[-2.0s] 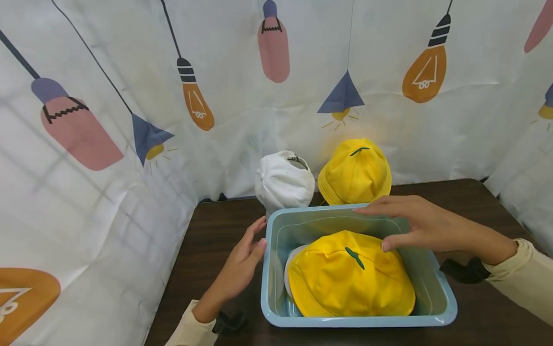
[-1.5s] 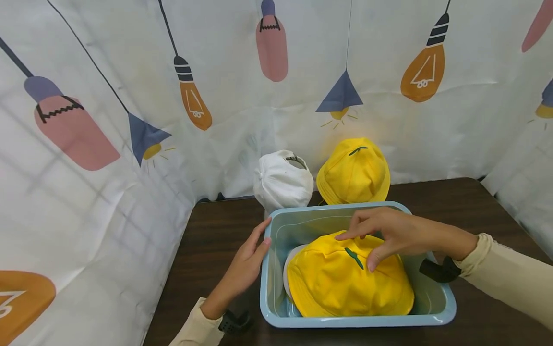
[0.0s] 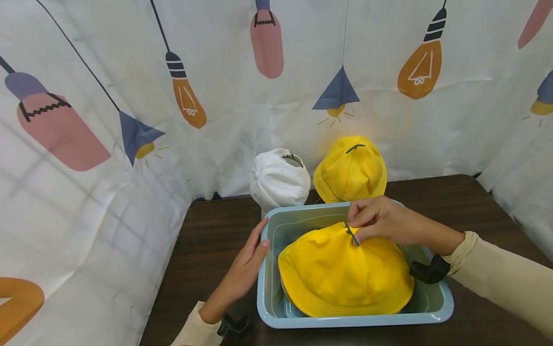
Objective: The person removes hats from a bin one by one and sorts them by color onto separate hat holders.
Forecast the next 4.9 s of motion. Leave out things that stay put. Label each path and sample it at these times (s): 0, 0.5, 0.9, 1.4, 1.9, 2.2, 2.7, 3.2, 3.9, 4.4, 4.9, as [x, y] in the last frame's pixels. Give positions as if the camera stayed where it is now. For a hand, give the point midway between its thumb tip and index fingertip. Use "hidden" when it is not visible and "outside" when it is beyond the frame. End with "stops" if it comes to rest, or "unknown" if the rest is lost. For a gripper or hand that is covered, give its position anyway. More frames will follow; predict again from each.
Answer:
yellow bucket hat with green sprout: [347, 271] [350, 259] [354, 242] [363, 207] [366, 162] [366, 137] [364, 124] [353, 146] [352, 155] [356, 159] [353, 162]
right hand: [344, 240] [356, 215] [365, 194] [378, 155] [391, 106] [400, 79] [389, 72] [366, 103] [365, 117] [370, 124] [367, 130]

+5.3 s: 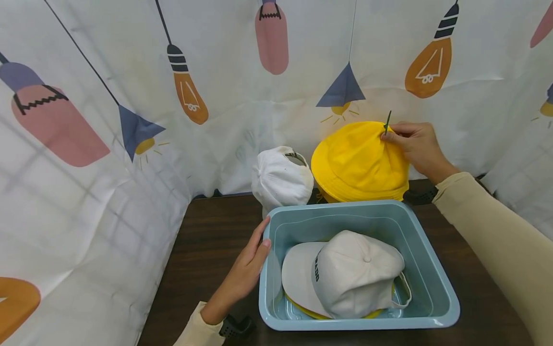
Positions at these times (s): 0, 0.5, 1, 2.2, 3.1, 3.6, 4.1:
right hand: [376, 129] [368, 135] [376, 136] [391, 158] [383, 164] [383, 169] [382, 172]

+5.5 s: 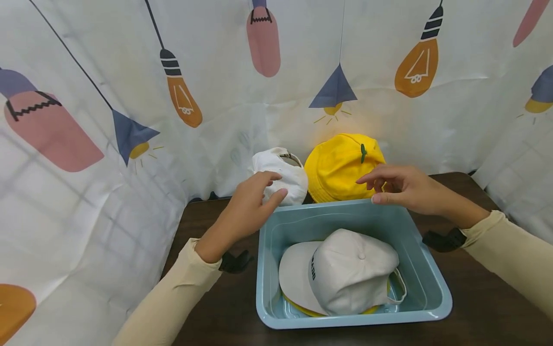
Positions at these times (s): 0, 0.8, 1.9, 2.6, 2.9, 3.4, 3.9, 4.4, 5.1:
white baseball cap: [341, 273] [341, 273] [342, 273] [342, 270] [341, 265] [341, 260] [343, 253] [344, 245] [345, 219]
left hand: [275, 186] [254, 224] [261, 236] stops
right hand: [360, 192] [339, 251] [335, 263] [333, 255] [336, 245] [336, 234] [340, 222] [344, 209] [344, 176]

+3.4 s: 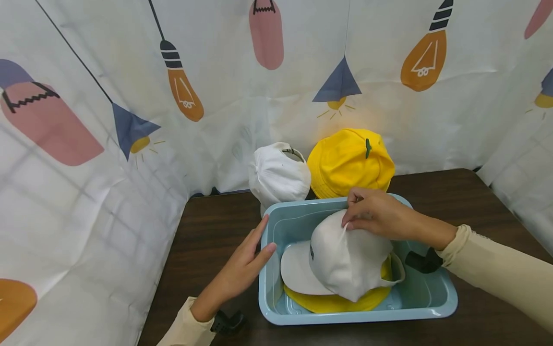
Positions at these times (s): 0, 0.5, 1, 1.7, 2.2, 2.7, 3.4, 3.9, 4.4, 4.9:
white baseball cap: [344, 257] [346, 250] [347, 242] [349, 215] [337, 195] [308, 156] [279, 131] [256, 121] [260, 142] [257, 154]
right hand: [339, 231] [344, 219] [348, 205] [349, 172] [333, 141] [303, 98] [259, 66] [241, 56] [244, 89] [242, 114]

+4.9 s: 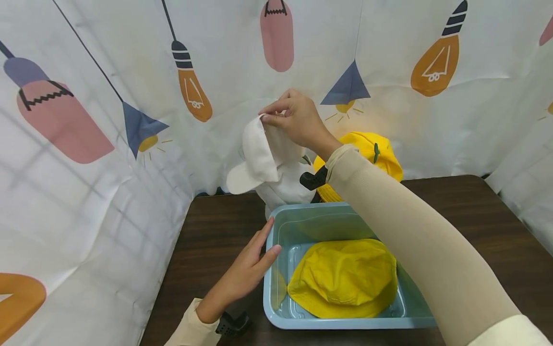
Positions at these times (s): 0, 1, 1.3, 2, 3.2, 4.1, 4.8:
white baseball cap: [265, 156] [259, 169] stops
left hand: [267, 235] [267, 234] [267, 234] [261, 232] [264, 232] [247, 220] [214, 170]
right hand: [251, 115] [247, 150] [246, 147] [246, 148] [253, 149] [261, 152] [271, 150]

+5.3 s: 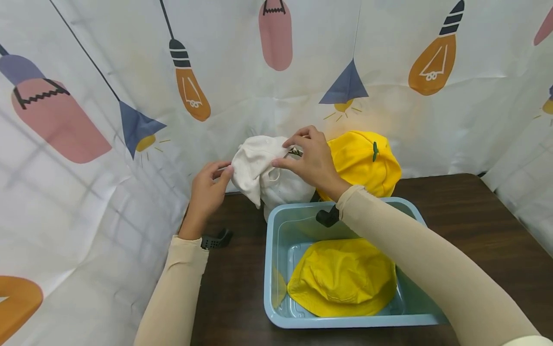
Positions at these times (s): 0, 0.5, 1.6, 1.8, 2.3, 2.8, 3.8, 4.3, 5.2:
white baseball cap: [259, 167] [261, 168] [267, 166] [267, 168] [267, 169] [271, 174] [272, 177] [273, 176] [281, 173]
left hand: [222, 165] [228, 165] [230, 154] [231, 156] [228, 158] [227, 168] [239, 176] [241, 171] [251, 169]
right hand: [270, 156] [268, 155] [282, 140] [287, 146] [298, 162] [310, 170] [273, 167] [266, 167] [284, 156]

